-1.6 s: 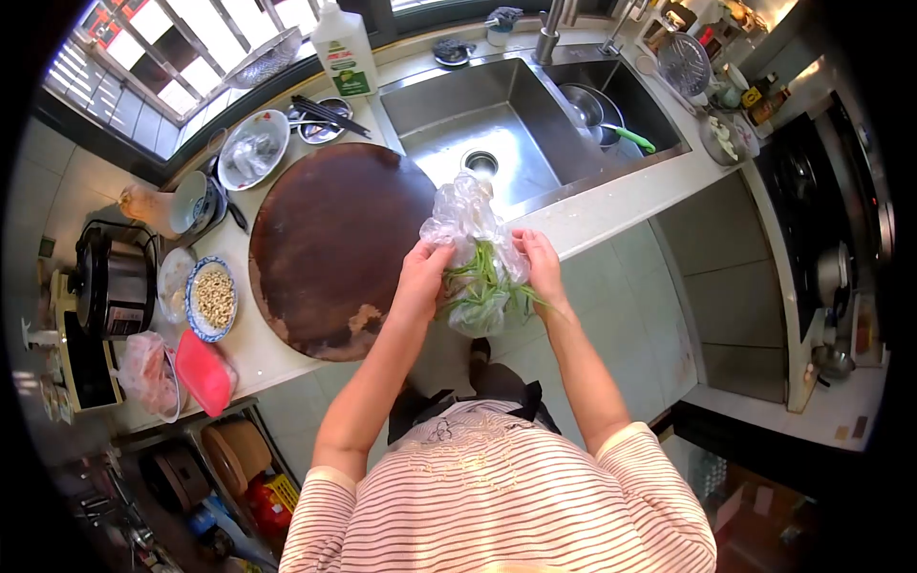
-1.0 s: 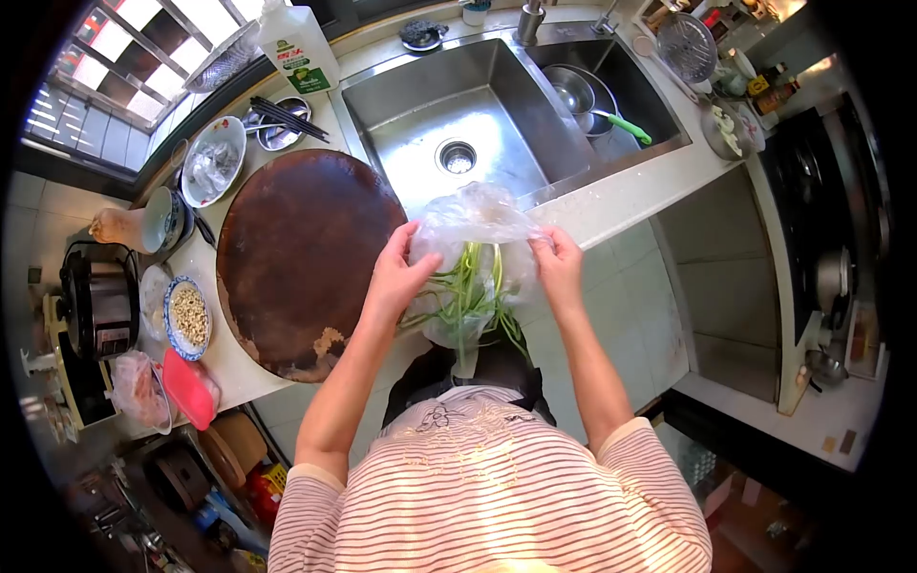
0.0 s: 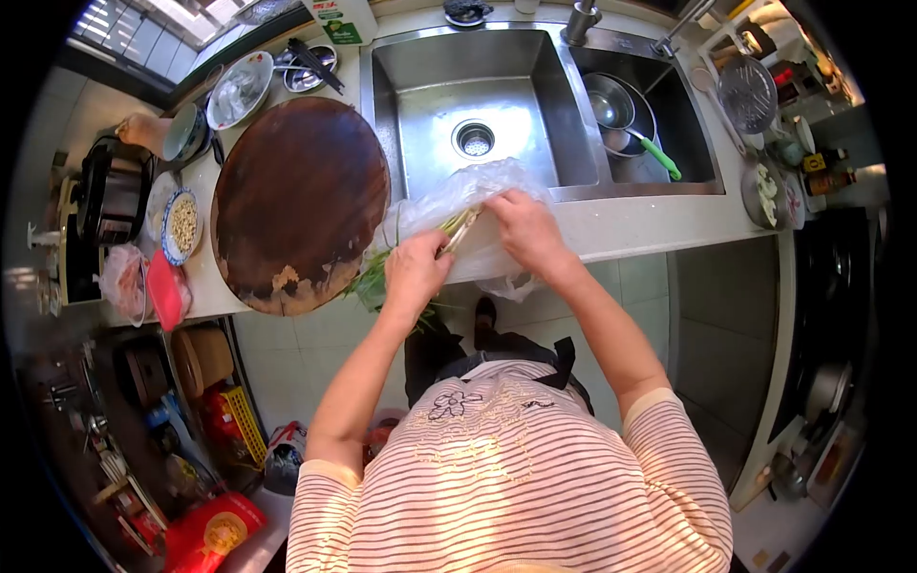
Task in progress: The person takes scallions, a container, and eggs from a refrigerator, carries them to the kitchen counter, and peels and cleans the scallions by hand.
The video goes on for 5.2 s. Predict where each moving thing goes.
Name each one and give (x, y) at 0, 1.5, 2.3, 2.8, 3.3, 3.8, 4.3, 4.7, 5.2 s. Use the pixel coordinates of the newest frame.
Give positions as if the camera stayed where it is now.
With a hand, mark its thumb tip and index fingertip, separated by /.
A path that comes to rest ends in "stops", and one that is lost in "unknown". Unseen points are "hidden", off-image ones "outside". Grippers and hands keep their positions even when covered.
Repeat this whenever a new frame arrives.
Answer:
bunch of green scallions: (405, 261) (408, 256) (411, 248) (412, 245) (409, 248) (409, 256) (407, 255) (425, 272) (409, 252)
left hand: (449, 256)/(444, 247) (468, 244)/(465, 239) (468, 220)/(471, 214) (468, 214)/(464, 216) (464, 223)/(457, 224) (459, 217)/(458, 218) (463, 224)/(457, 218) (457, 218)/(460, 224) (470, 225)/(466, 229)
right hand: (501, 213)/(488, 203) (498, 232)/(497, 228) (490, 221)/(493, 218) (491, 218)/(495, 215) (480, 223)/(485, 219) (487, 211)/(489, 210) (485, 216)/(488, 209) stops

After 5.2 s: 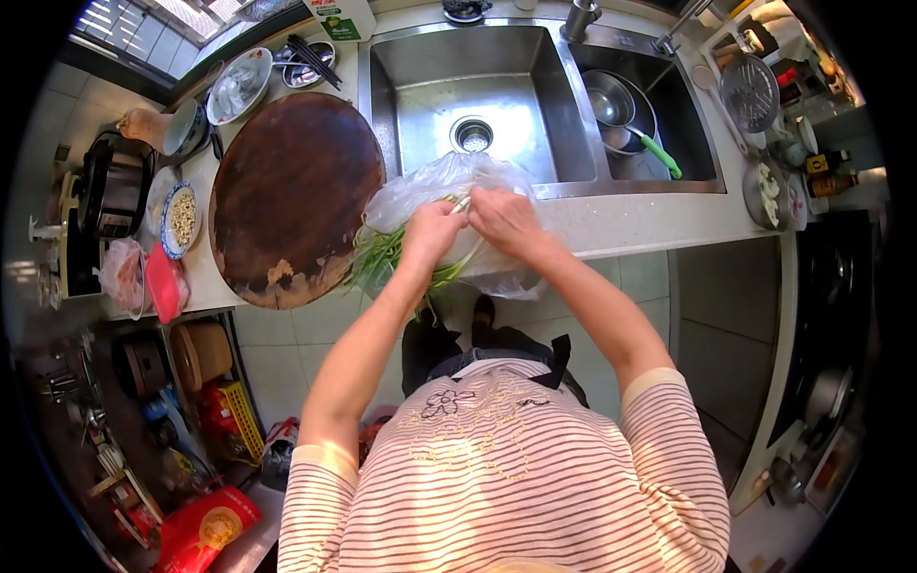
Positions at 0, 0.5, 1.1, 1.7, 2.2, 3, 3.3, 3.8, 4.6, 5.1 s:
bunch of green scallions: (403, 246) (408, 260) (398, 246) (399, 242) (402, 241) (402, 238) (411, 246) (401, 233) (383, 244) (389, 245)
left hand: (464, 220)/(460, 224) (435, 217)/(435, 222) (463, 230)/(454, 226) (469, 217)/(457, 218) (467, 212)/(460, 209) (469, 206)/(460, 201) (473, 209)/(460, 210) (437, 216)/(437, 213) (423, 222)/(423, 213) (450, 219)/(440, 208)
right hand: (473, 210)/(480, 204) (491, 198)/(495, 198) (497, 215)/(488, 207) (492, 209)/(492, 208) (487, 208)/(491, 209) (490, 205)/(489, 197) (494, 198)/(497, 199) (483, 220)/(484, 218) (485, 204)/(486, 200) (480, 212)/(480, 208)

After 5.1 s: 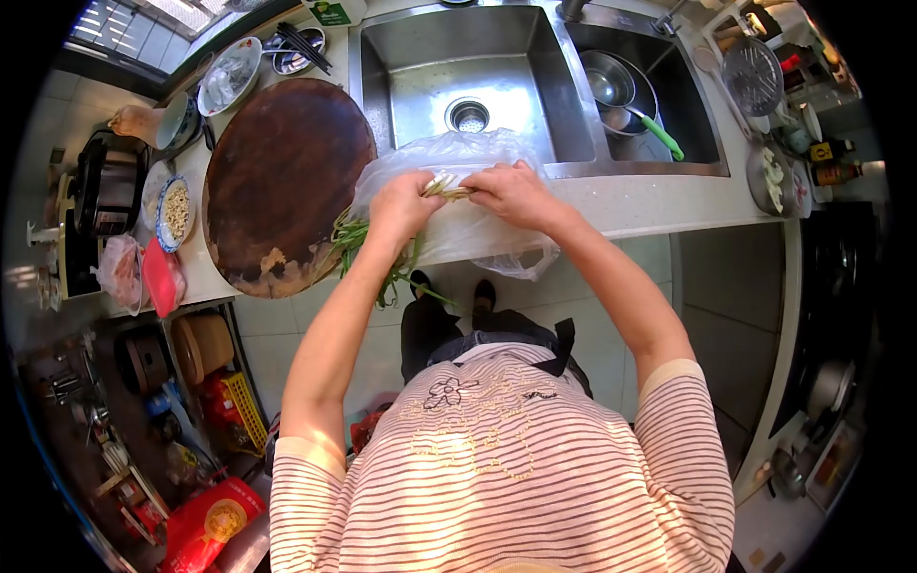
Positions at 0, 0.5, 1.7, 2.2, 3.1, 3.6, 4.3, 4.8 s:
bunch of green scallions: (381, 229) (397, 230) (377, 221) (403, 238) (402, 237) (404, 241) (383, 245) (377, 244)
left hand: (443, 201)/(433, 190) (456, 200)/(451, 195) (451, 179)/(442, 176) (442, 209)/(444, 198) (428, 200)/(439, 194) (426, 216)/(439, 196) (403, 222)/(422, 205) (404, 219)/(423, 199)
right hand: (474, 194)/(474, 190) (469, 196)/(477, 196) (471, 175)/(475, 175) (468, 196)/(461, 183) (444, 205)/(445, 201) (448, 198)/(450, 199) (476, 179)/(471, 175) (470, 193)/(460, 189)

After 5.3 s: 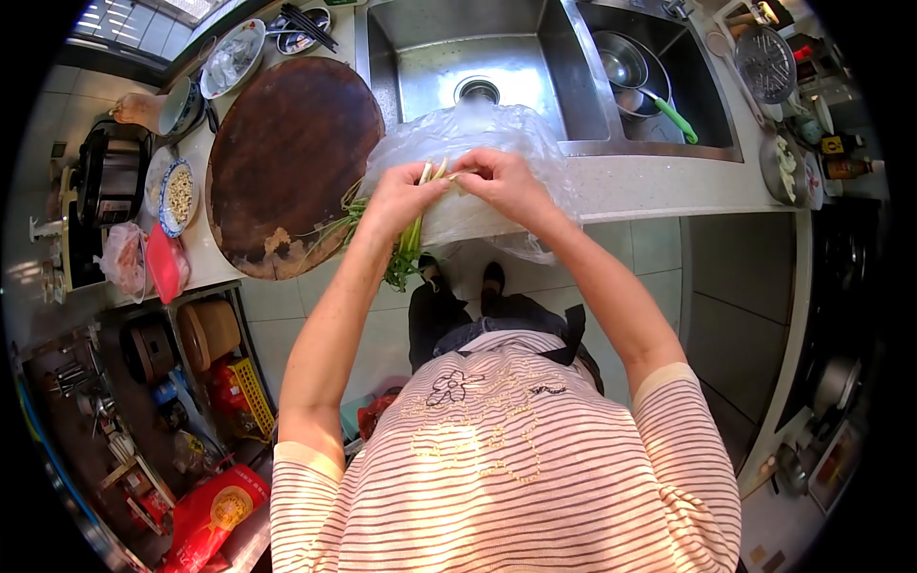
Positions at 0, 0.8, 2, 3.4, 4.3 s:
left hand: (448, 180)/(450, 177) (434, 171)/(437, 174) (436, 172)/(437, 171) (432, 176)/(427, 167) (443, 181)/(435, 167)
right hand: (466, 178)/(457, 172) (472, 168)/(470, 163) (481, 161)/(481, 165) (484, 175)/(476, 167) (483, 158)/(482, 156)

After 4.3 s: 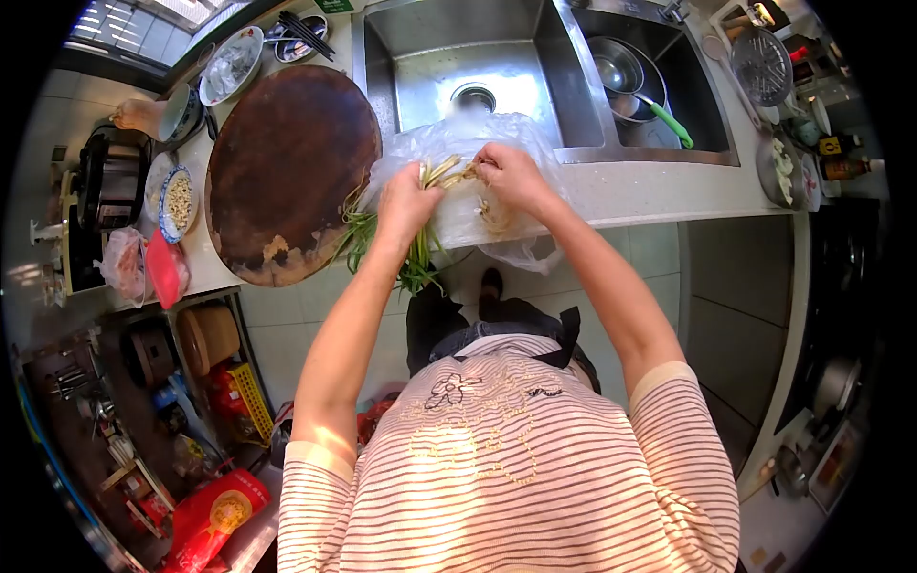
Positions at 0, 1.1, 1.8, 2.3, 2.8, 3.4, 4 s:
bunch of green scallions: (401, 226) (420, 237) (406, 231) (404, 231) (407, 235) (418, 231) (401, 235)
left hand: (437, 189)/(430, 175) (448, 191)/(445, 183) (444, 188)/(441, 185) (415, 196)/(423, 187) (415, 188)/(423, 183) (435, 193)/(432, 185) (436, 195)/(430, 191)
right hand: (477, 166)/(476, 164) (467, 176)/(473, 174) (465, 178)/(467, 174) (461, 177)/(454, 164) (442, 185)/(445, 182) (449, 188)/(449, 186) (474, 185)/(470, 176)

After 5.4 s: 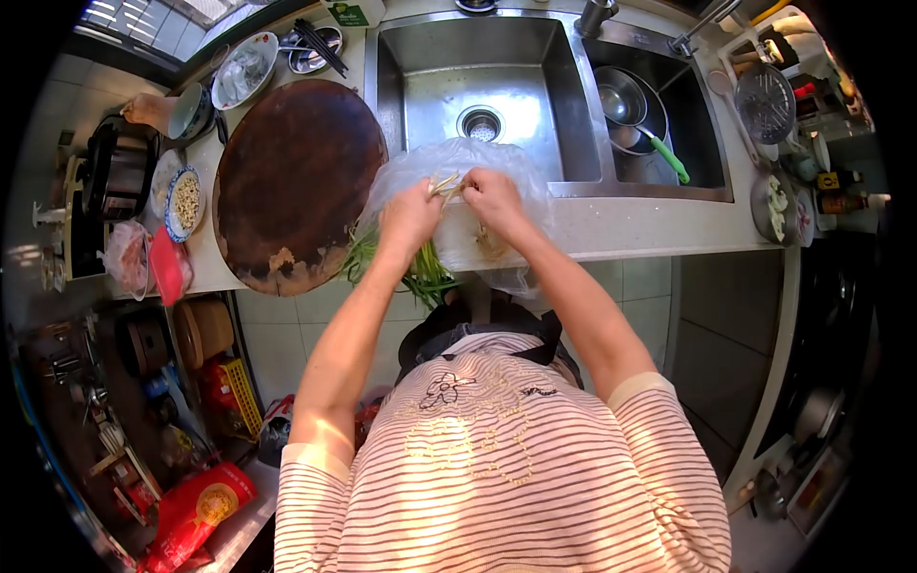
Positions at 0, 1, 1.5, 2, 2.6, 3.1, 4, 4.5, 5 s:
bunch of green scallions: (411, 244) (417, 240) (445, 240) (418, 247) (426, 236) (438, 229) (434, 230) (432, 237) (408, 229)
left hand: (438, 195)/(434, 192) (462, 192)/(464, 189) (460, 186)/(457, 193) (445, 187)/(439, 188) (462, 188)/(462, 191) (460, 177)/(462, 178) (459, 180)/(463, 187) (458, 185)/(455, 180) (439, 179)/(435, 189)
right hand: (465, 187)/(467, 183) (477, 198)/(477, 193) (471, 188)/(478, 190) (465, 192)/(469, 189) (478, 199)/(476, 191) (478, 186)/(475, 172) (474, 188)/(474, 179) (468, 191)/(470, 185) (491, 210)/(471, 187)

